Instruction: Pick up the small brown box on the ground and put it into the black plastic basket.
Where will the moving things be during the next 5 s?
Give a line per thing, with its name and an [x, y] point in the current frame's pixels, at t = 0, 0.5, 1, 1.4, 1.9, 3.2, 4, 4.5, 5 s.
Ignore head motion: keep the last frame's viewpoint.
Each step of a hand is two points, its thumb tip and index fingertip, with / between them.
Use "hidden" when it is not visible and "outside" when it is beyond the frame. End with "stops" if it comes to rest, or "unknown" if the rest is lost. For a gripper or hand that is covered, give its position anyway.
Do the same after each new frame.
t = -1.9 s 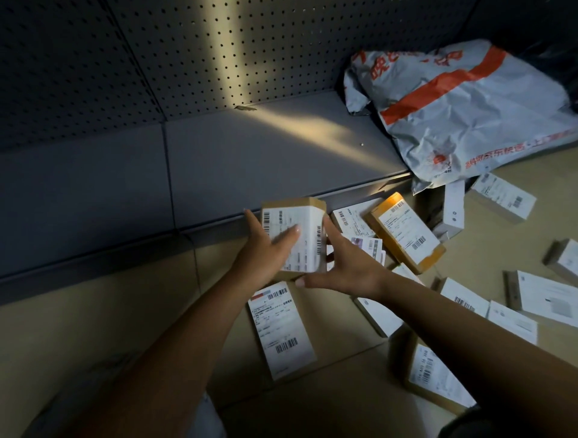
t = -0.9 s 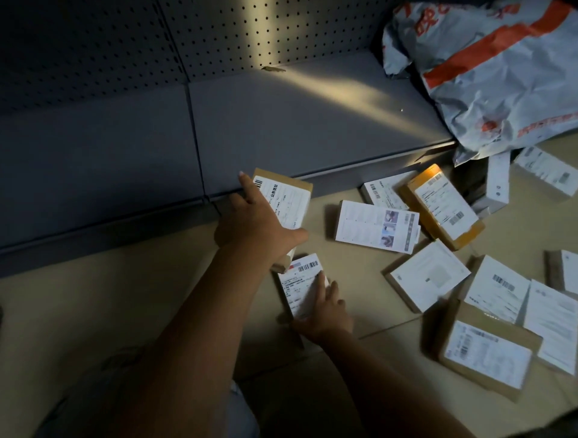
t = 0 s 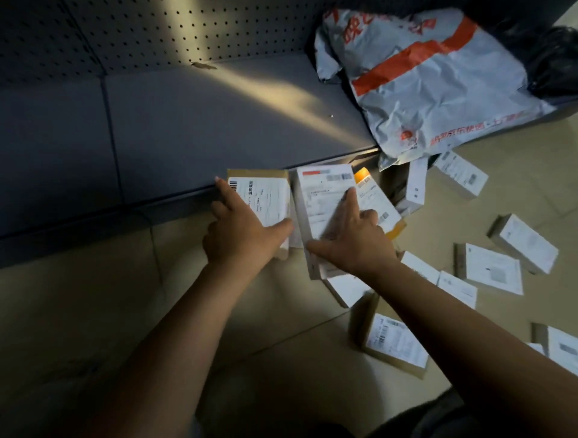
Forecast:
small brown box with white label: [260, 208] [281, 247] hidden hidden hidden hidden hidden hidden hidden
white box with red-marked label: [325, 217] outside hidden hidden hidden hidden hidden hidden hidden
left hand: [292, 219]/[217, 174] [368, 296]/[183, 157] unknown
right hand: [303, 241]/[353, 182] [346, 327]/[494, 190] unknown

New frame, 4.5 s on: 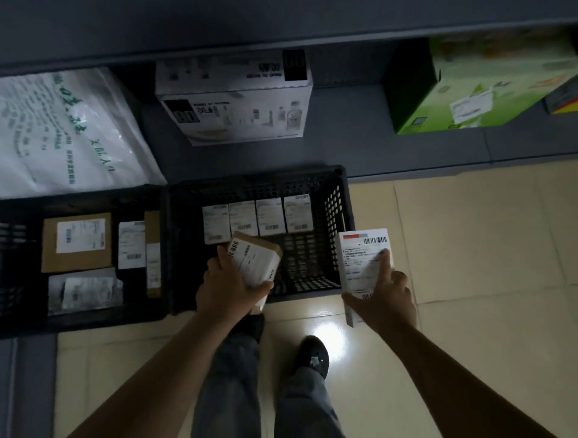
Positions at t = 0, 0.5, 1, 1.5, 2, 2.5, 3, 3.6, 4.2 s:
small brown box with white label: [253, 266] [285, 248] [301, 248] [309, 260] [305, 258] stops
white box with red-marked label: [364, 271] [355, 251] [351, 255] [352, 254] [326, 250] [251, 264] [236, 268] [235, 257] [234, 257]
left hand: [272, 281]/[218, 242] [304, 256]/[263, 235] [321, 255]/[279, 241] [311, 258]/[290, 250] [268, 253]/[254, 241] [190, 281]/[173, 257] [201, 265]/[185, 243] [197, 270]/[186, 246] [200, 272]/[188, 250]
right hand: [340, 295]/[387, 249] [334, 271]/[367, 234] [332, 280]/[360, 246] [333, 276]/[361, 246] [314, 284]/[344, 238] [264, 292]/[253, 243] [251, 294]/[238, 255] [238, 281]/[233, 257] [288, 268]/[320, 244]

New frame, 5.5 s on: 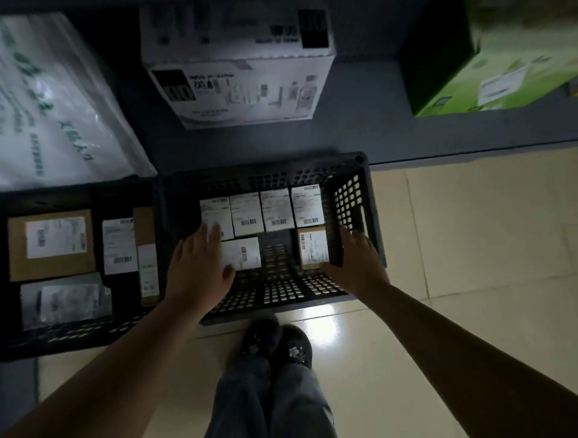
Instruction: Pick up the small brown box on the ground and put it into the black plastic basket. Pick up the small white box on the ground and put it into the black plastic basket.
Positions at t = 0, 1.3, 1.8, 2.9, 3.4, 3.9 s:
left hand: [235, 260]/[214, 216] outside outside outside outside outside
right hand: [319, 262]/[343, 223] outside outside outside outside outside

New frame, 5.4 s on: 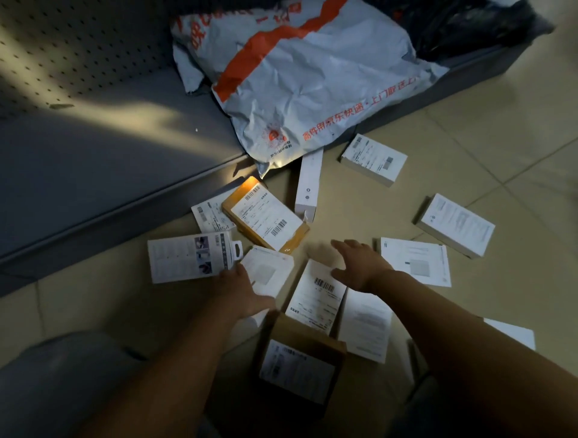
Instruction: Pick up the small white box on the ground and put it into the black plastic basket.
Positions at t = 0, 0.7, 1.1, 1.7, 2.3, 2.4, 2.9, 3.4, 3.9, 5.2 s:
small flat white box with shipping label: [264, 277] [305, 217] [306, 239] [257, 214] [234, 225] [241, 227] [267, 194] [216, 191] hidden hidden
small white box with barcode label: [316, 296] [316, 296] [316, 296] [316, 296] [316, 293] [319, 285] [345, 202] [327, 205] hidden hidden
left hand: [274, 299]/[241, 257] [287, 225]/[282, 177] [297, 269]/[301, 182] [269, 252]/[224, 187] [249, 261]/[206, 205] [254, 262]/[210, 204] [285, 224]/[231, 165] [259, 243]/[177, 155] unknown
right hand: [331, 271]/[332, 238] [326, 233]/[341, 219] [327, 241]/[336, 232] [325, 292]/[339, 294] [281, 306]/[331, 282] [282, 294]/[333, 271] [316, 228]/[362, 179] [297, 275]/[339, 183] unknown

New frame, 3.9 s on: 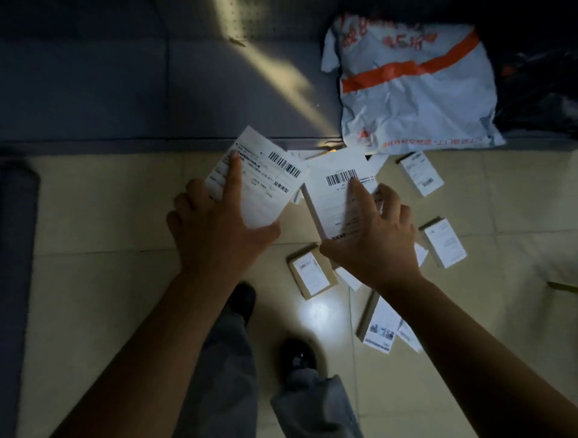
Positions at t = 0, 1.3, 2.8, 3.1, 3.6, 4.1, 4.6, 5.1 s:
small flat white box with shipping label: [256, 179] hidden hidden hidden outside outside outside outside
small white box with barcode label: [341, 199] hidden hidden hidden outside outside outside outside
right hand: [317, 246]/[355, 177] outside unknown

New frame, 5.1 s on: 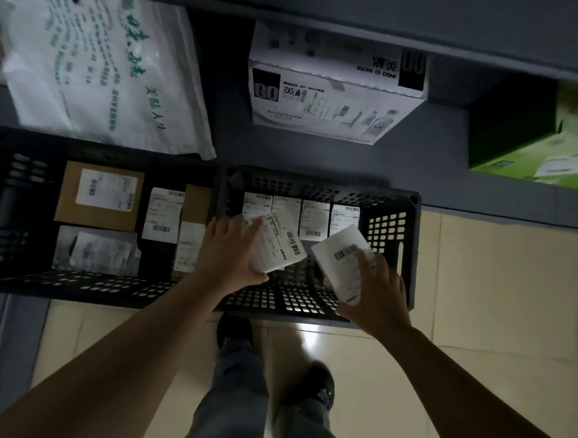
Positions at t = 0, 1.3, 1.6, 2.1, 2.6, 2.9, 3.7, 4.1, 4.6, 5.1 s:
small flat white box with shipping label: [271, 242] [269, 210] stops
small white box with barcode label: [347, 265] [323, 219] [318, 217] [318, 217] [317, 220] [317, 220] [316, 222] [318, 241] [309, 272] [300, 273]
left hand: [270, 275]/[261, 212] [272, 225]/[279, 197] [273, 224]/[279, 197] [272, 224]/[279, 197] [277, 228]/[281, 196] [276, 228]/[280, 195] [271, 227]/[266, 189] stops
right hand: [335, 304]/[360, 248] [337, 237]/[318, 216] [323, 232]/[310, 215] [320, 231]/[311, 213] [316, 234]/[315, 211] [319, 236]/[319, 212] [307, 237]/[315, 202] [304, 247]/[323, 207] [287, 265]/[319, 236] [304, 264]/[311, 253]

